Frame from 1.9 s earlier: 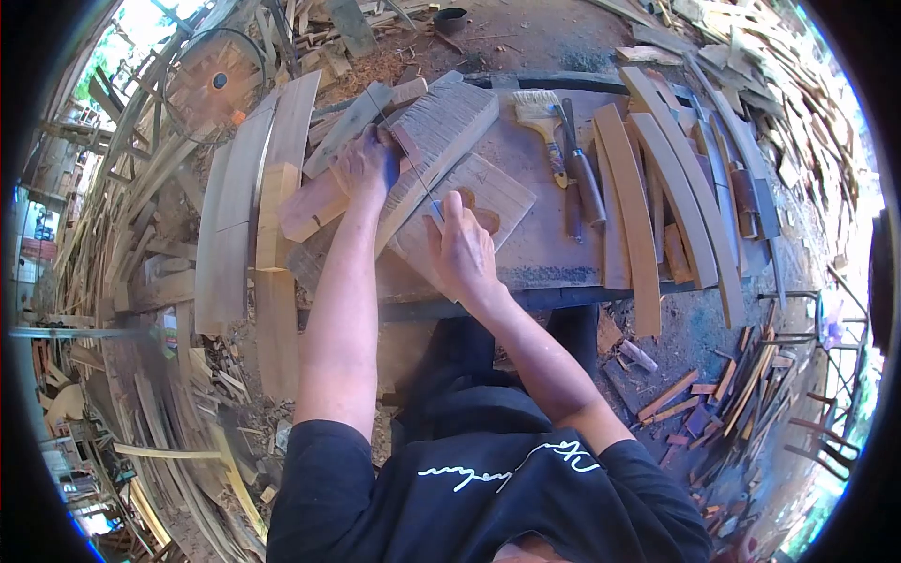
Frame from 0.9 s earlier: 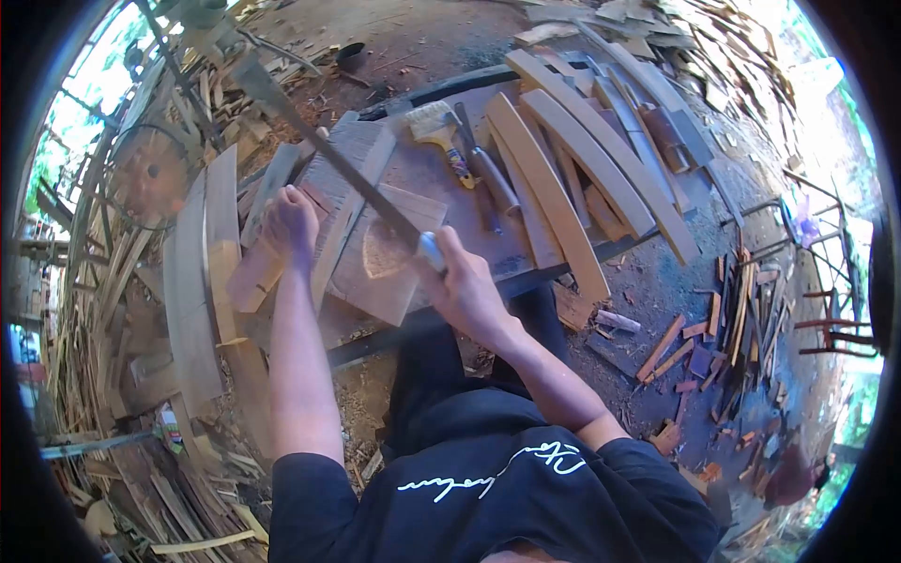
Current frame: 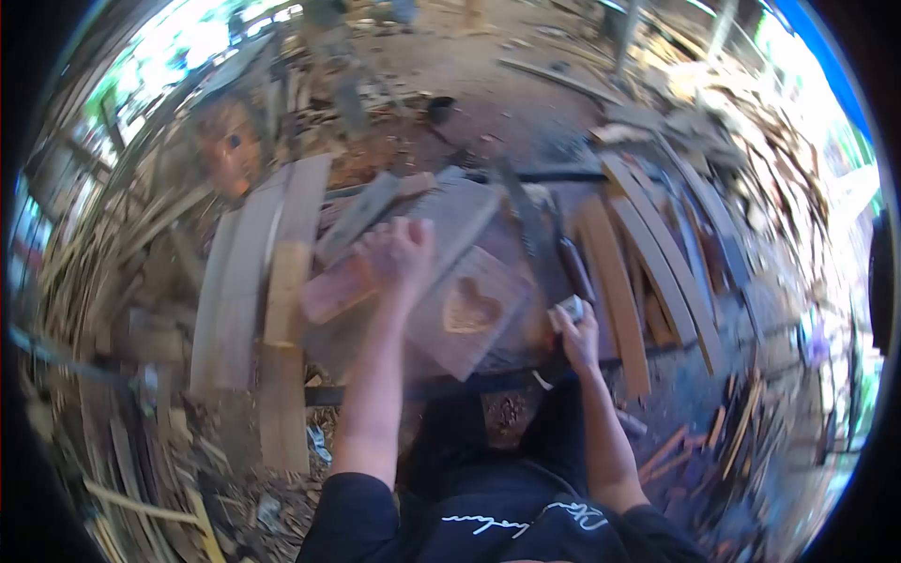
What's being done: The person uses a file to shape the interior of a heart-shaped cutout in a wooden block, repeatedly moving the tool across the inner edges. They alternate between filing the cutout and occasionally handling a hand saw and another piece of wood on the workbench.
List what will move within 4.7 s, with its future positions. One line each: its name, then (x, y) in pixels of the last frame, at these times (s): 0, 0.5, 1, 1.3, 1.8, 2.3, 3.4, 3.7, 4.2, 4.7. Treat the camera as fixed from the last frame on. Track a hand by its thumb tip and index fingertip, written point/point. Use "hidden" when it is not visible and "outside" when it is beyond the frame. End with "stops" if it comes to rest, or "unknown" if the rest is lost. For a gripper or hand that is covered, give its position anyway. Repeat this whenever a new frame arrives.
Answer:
hand saw with black handle: (542, 253) (534, 252) (535, 248) (537, 246) (534, 252) (531, 257) (545, 222) (481, 229) (463, 261) (484, 280)
left hand: (424, 224)/(405, 232) (443, 246)/(406, 214) (442, 241)/(404, 216) (430, 229)/(398, 226) (419, 237)/(391, 227) (416, 244)/(389, 227) (380, 214)/(379, 243) (374, 225)/(381, 246) stops
right hand: (558, 308)/(562, 310) (558, 309)/(564, 310) (559, 309)/(563, 311) (560, 310)/(565, 311) (560, 311)/(565, 313) (560, 309)/(565, 309) (576, 294)/(582, 296) (547, 292)/(551, 277) (529, 316)/(532, 294) (534, 321)/(537, 297)

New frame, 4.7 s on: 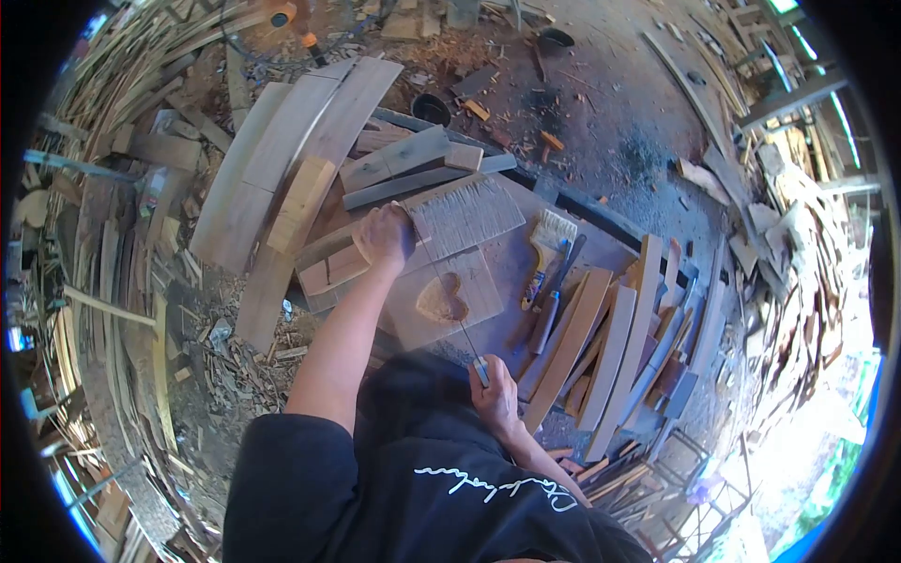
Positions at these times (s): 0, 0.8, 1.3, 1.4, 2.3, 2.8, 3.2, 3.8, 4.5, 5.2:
hand saw with black handle: (456, 312) (443, 287) (452, 307) (451, 309) (424, 242) (434, 261) (432, 254) (454, 292) (429, 241) (462, 307)
reddish wooden block: (353, 259) (357, 253) (362, 251) (360, 255) (364, 248) stops
right hand: (470, 368)/(483, 354) (464, 354)/(477, 347) (473, 372)/(488, 369) (473, 372)/(487, 371) (454, 325)/(466, 313) (468, 339)/(481, 330) (461, 330)/(472, 322) (480, 363)/(492, 357) (454, 319)/(468, 317) (485, 370)/(498, 364)

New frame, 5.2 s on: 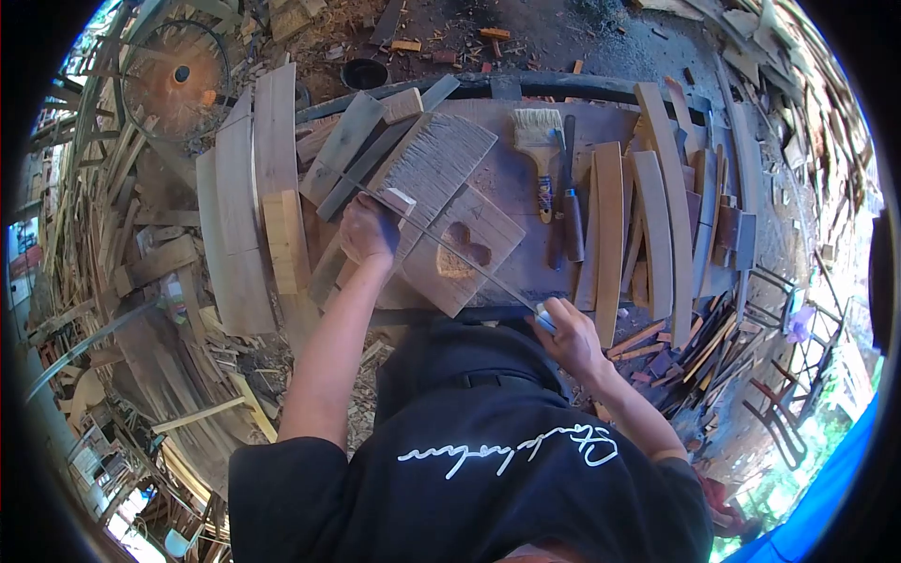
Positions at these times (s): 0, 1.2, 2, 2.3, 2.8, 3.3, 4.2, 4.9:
hand saw with black handle: (472, 263) (427, 233) (486, 267) (421, 228) (435, 233) (459, 249) (475, 259) (436, 235)
left hand: (363, 191)/(368, 204) (363, 193)/(374, 209) (361, 194)/(376, 205) (358, 193)/(372, 202) (360, 195)/(374, 205) (366, 197)/(383, 213) (368, 194)/(380, 205) (365, 185)/(376, 197)
right hand: (525, 317)/(536, 304) (461, 279)/(474, 260) (540, 317)/(549, 304) (478, 281)/(490, 269) (494, 289)/(507, 275) (513, 309)/(521, 293) (529, 317)/(536, 305) (500, 294)/(503, 273)

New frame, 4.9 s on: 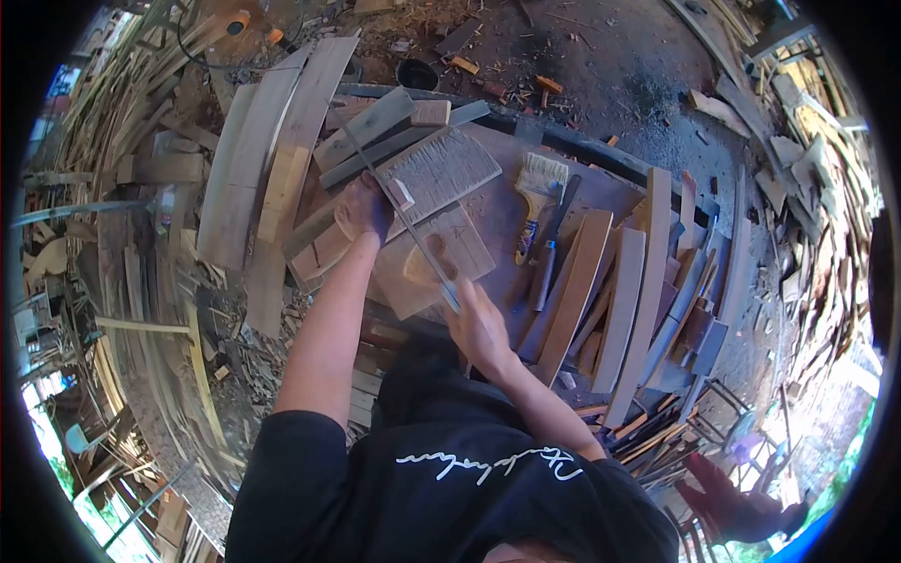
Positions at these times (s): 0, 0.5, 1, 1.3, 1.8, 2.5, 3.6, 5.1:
hand saw with black handle: (411, 232) (425, 247) (439, 267) (399, 210) (412, 222) (433, 239) (419, 232) (412, 212)
right hand: (448, 307)/(457, 288) (467, 325)/(475, 311) (483, 348)/(492, 334) (442, 293)/(450, 273) (458, 303)/(466, 285) (480, 317)/(487, 300) (459, 311)/(466, 299) (450, 287)/(454, 270)

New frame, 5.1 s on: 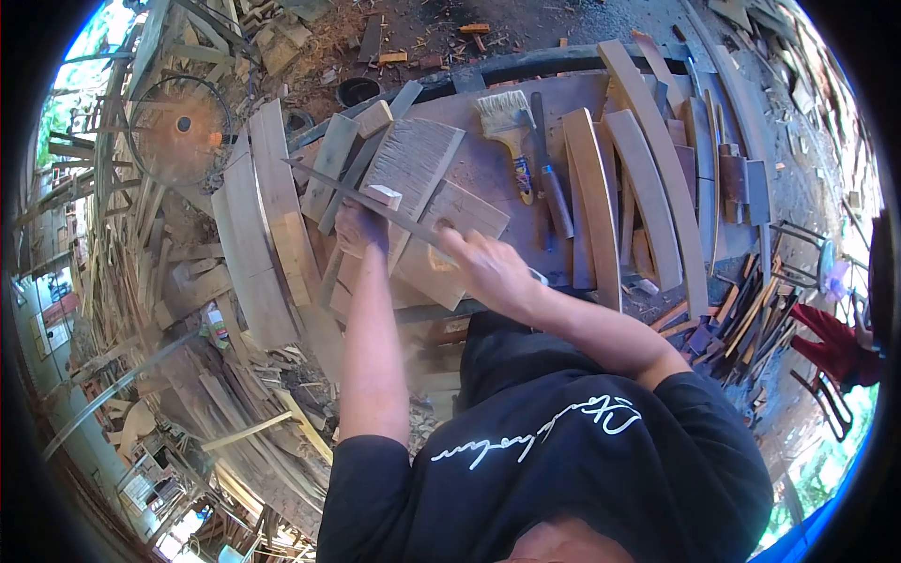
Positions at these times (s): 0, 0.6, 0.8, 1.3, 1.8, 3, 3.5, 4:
hand saw with black handle: (390, 215) (414, 226) (374, 203) (381, 203) (409, 222) (390, 198) (403, 207) (522, 182)
left hand: (351, 192)/(354, 201) (353, 192)/(360, 203) (353, 186)/(357, 192) (355, 189)/(363, 200) (358, 187)/(367, 197) (362, 182)/(360, 195) (355, 187)/(361, 203) (388, 179)/(378, 195)
right hand: (462, 261)/(456, 244) (494, 277)/(489, 258) (445, 241)/(438, 223) (448, 259)/(449, 237) (477, 271)/(476, 256) (471, 234)/(466, 221) (464, 244)/(467, 227) (555, 247)/(573, 245)

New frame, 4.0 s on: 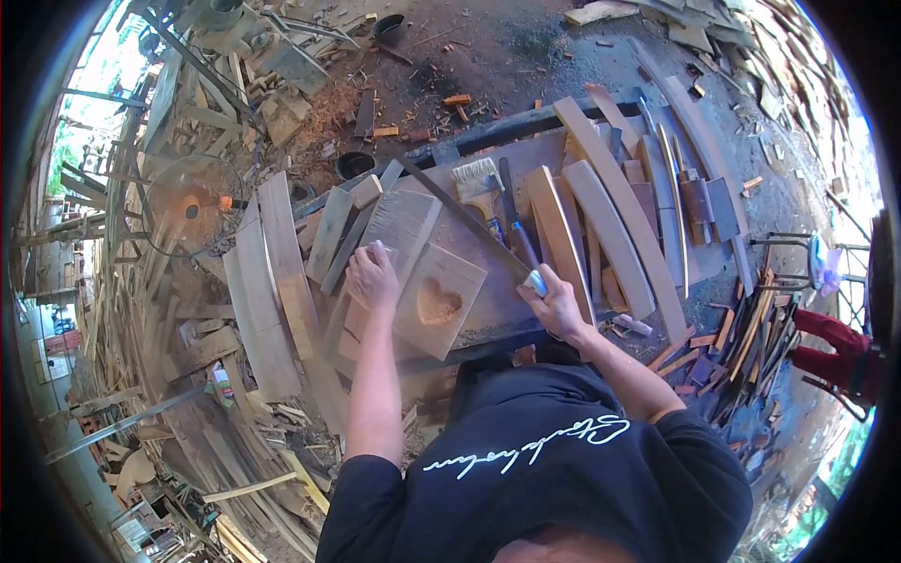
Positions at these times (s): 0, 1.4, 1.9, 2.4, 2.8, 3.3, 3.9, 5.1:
hand saw with black handle: (486, 236) (490, 238) (471, 248) (413, 277) (409, 279) (391, 272) (400, 274) (586, 214)
reddish wooden block: (365, 298) (355, 305) (347, 309) (355, 314) (356, 314) (360, 314) (357, 316) (358, 305)
left hand: (377, 242)/(371, 257) (392, 288)/(360, 254) (391, 286)/(357, 254) (392, 277)/(352, 265) (367, 267)/(360, 267) (349, 258)/(356, 264) stops
right hand: (520, 289)/(536, 286) (544, 296)/(556, 291) (527, 303)/(538, 299) (473, 318)/(482, 309) (471, 318)/(476, 304) (450, 305)/(452, 290) (458, 310)/(464, 297) (603, 268)/(608, 275)

